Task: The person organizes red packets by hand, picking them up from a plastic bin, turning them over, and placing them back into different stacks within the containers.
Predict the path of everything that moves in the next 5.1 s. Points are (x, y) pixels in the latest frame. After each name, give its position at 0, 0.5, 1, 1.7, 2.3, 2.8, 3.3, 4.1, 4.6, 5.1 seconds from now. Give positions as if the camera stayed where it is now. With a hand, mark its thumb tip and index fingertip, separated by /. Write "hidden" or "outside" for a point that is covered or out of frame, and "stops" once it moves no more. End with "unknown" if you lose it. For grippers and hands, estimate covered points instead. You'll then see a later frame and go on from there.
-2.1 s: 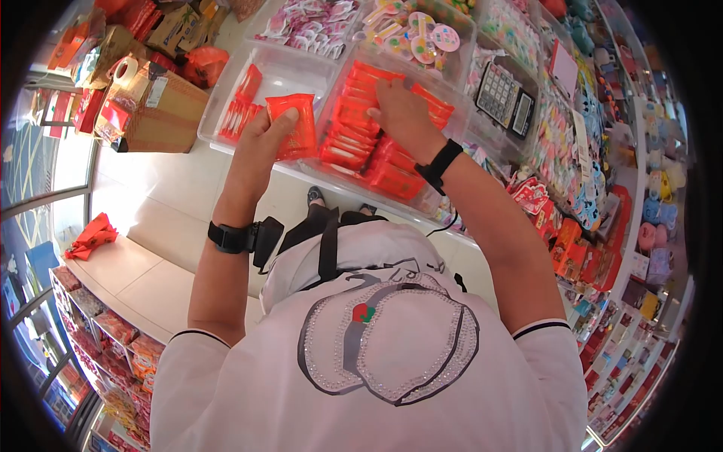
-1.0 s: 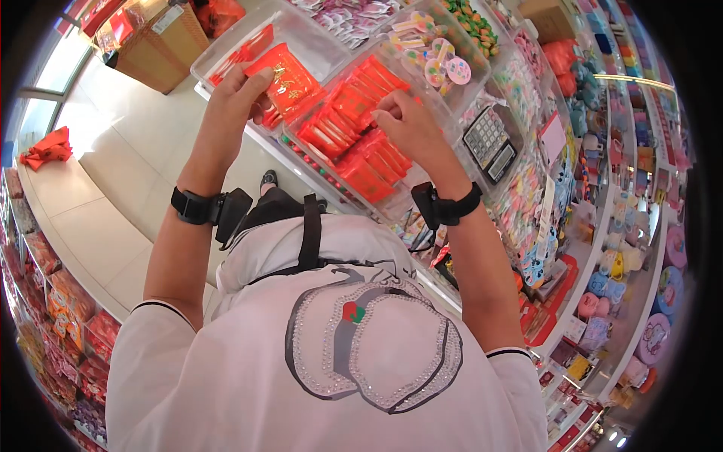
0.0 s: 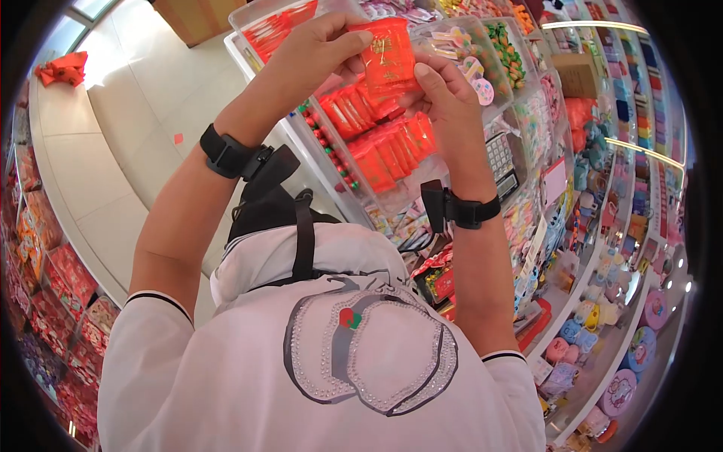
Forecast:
red packet with gold print: (386, 55) (433, 79) (406, 124) (389, 131) (401, 108) (400, 106) (395, 99) (406, 111) (391, 114) (390, 111)
left hand: (370, 36)/(372, 36) (311, 58)/(319, 54) (351, 160)/(353, 153) (371, 160)/(375, 125) (347, 151)/(351, 138) (332, 142)/(338, 142) (344, 124)/(349, 125) (390, 84)/(384, 76) (384, 98)/(383, 71) (383, 110)/(378, 102)
right hand: (423, 66)/(411, 59) (447, 90)/(439, 90) (427, 122)/(416, 114) (410, 123)/(391, 121) (412, 105)/(410, 105) (417, 104)/(416, 97) (418, 106)/(415, 100) (430, 129)/(426, 115) (417, 99)/(409, 92) (410, 108)/(408, 102)

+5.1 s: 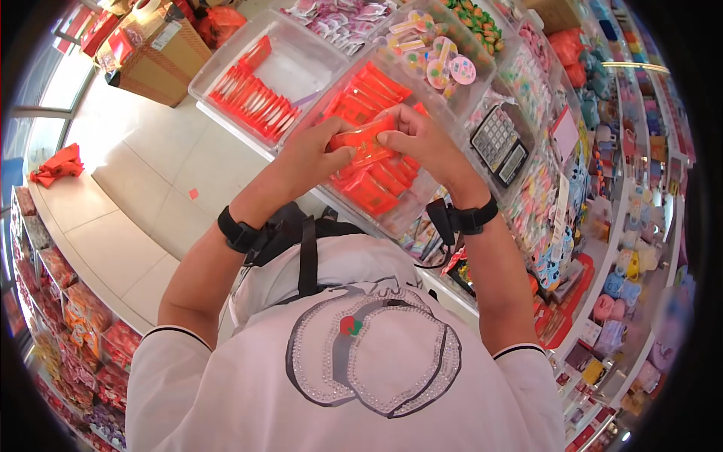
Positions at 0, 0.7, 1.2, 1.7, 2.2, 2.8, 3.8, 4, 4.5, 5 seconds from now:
red packet with gold print: (364, 145) (354, 124) (349, 134) (349, 134) (350, 134) (379, 121) (348, 125) stops
left hand: (355, 149)/(350, 137) (316, 110)/(323, 106) (316, 112)/(324, 115) (325, 109)/(329, 120) (327, 106)/(331, 119) (287, 92)/(297, 100) (270, 107)/(278, 116) (271, 107)/(279, 116) (218, 52)/(224, 58) (260, 55)/(251, 49)
right hand: (381, 135)/(380, 126) (382, 124)/(379, 126) (371, 146)/(368, 143) (367, 140)/(363, 135) (367, 138)/(363, 133) (390, 128)/(392, 122) (361, 123)/(368, 117) (362, 124)/(371, 117) (382, 102)/(389, 104) (416, 139)/(412, 144)

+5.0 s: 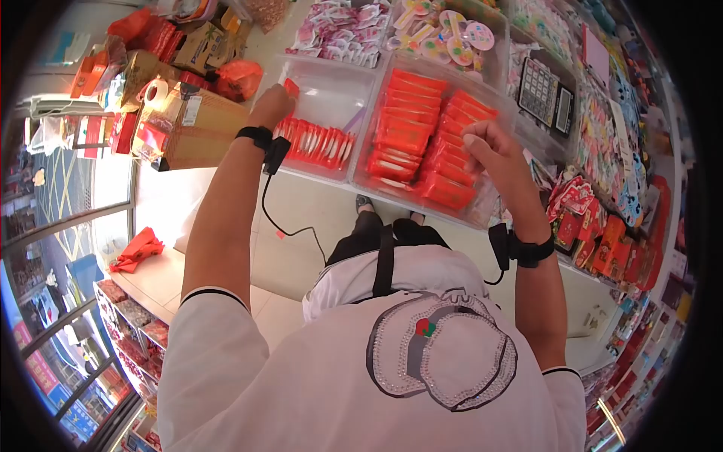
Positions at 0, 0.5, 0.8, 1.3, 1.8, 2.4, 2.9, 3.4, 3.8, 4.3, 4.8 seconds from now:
red packet with gold print: (290, 89) (297, 90) (298, 95) (343, 81) (472, 139) (498, 151) (500, 162) (521, 153) (523, 160) (523, 160) (514, 154)
left hand: (290, 99)/(279, 96) (294, 103)/(288, 101) (293, 99)/(285, 100) (326, 95)/(330, 98) (449, 142)/(437, 125) (468, 153)/(458, 128) (481, 164)/(471, 157) (414, 131)/(409, 120) (402, 135)/(405, 131) (394, 128)/(398, 123) (486, 149)/(474, 139)
right hand: (467, 134)/(465, 138) (501, 161)/(495, 164) (504, 165)/(497, 166) (507, 124)/(494, 119) (493, 137)/(472, 123) (505, 154)/(495, 122) (512, 151)/(491, 145) (536, 146)/(521, 143) (538, 152)/(522, 148) (535, 152)/(519, 150) (527, 143)/(508, 140)

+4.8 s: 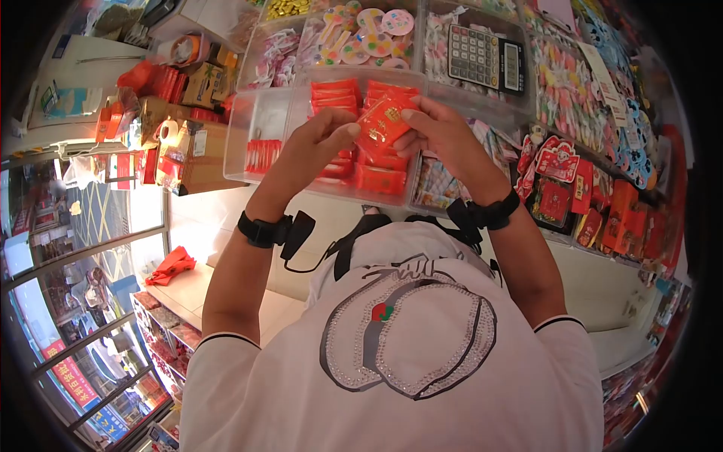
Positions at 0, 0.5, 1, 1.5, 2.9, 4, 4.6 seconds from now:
red packet with gold print: (383, 124) (331, 135) (321, 150) (326, 151) stops
left hand: (354, 130)/(353, 124) (310, 135)/(307, 123) (239, 171)/(242, 165) (242, 179)/(247, 174) (272, 130)/(272, 129) (314, 149)/(312, 142) (311, 152)/(305, 155)
right hand: (407, 109)/(396, 113) (330, 138)/(335, 126) (325, 144)/(328, 136) (328, 148)/(330, 143) (372, 125)/(372, 128) (385, 140)/(383, 142) (386, 144)/(384, 146)

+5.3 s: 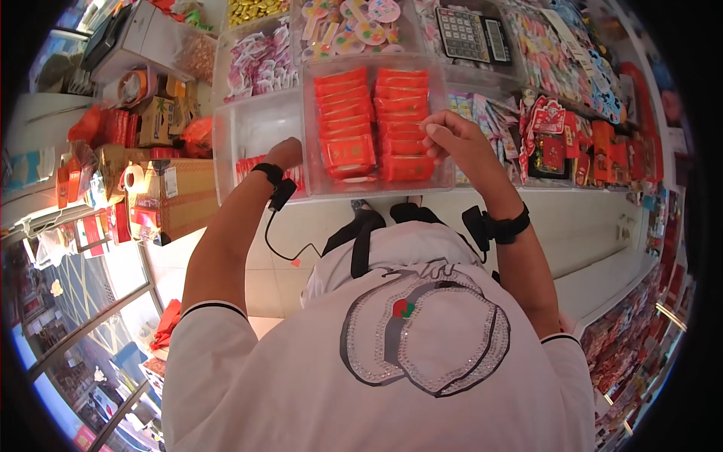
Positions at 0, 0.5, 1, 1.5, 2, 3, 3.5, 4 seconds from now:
bunch of red packets: (295, 174) (282, 158) (273, 141) (438, 114) (517, 109) (514, 96) (510, 97) (503, 94)
left hand: (305, 157)/(300, 154) (289, 149)/(269, 148) (252, 130)/(255, 123) (393, 112)/(377, 108) (356, 126)/(336, 114) (402, 101)/(402, 72) (405, 93)/(399, 68) (409, 96)/(401, 74)
right hand: (431, 126)/(423, 130) (413, 126)/(406, 129) (363, 111)/(362, 98) (405, 128)/(381, 108) (503, 83)/(464, 69) (509, 83)/(483, 70) (506, 83)/(480, 71) (502, 81)/(474, 67)

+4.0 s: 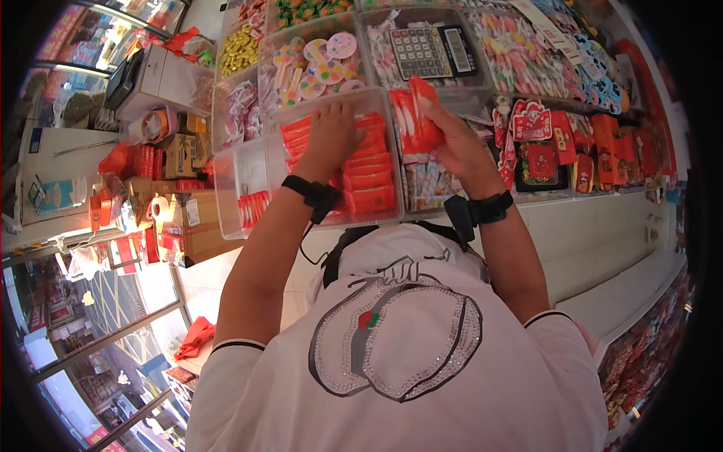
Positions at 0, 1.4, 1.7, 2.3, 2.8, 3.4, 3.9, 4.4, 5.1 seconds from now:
bunch of red packets: (415, 118) (416, 116) (414, 117) (406, 117) (348, 126) (309, 140) hidden hidden hidden
left hand: (362, 130)/(352, 110) (350, 123)/(347, 117) (351, 125)/(347, 118) (347, 121)/(338, 109) (345, 111)/(339, 113) (303, 141)/(288, 114) (337, 125)/(337, 114) (337, 126)/(337, 119) (333, 120)/(335, 111)
right hand: (428, 100)/(409, 91) (428, 100)/(408, 90) (425, 100)/(406, 92) (414, 100)/(395, 92) (350, 121)/(341, 113) (379, 116)/(376, 110) (387, 108)/(384, 102) (384, 109)/(378, 101) (377, 111)/(368, 97)

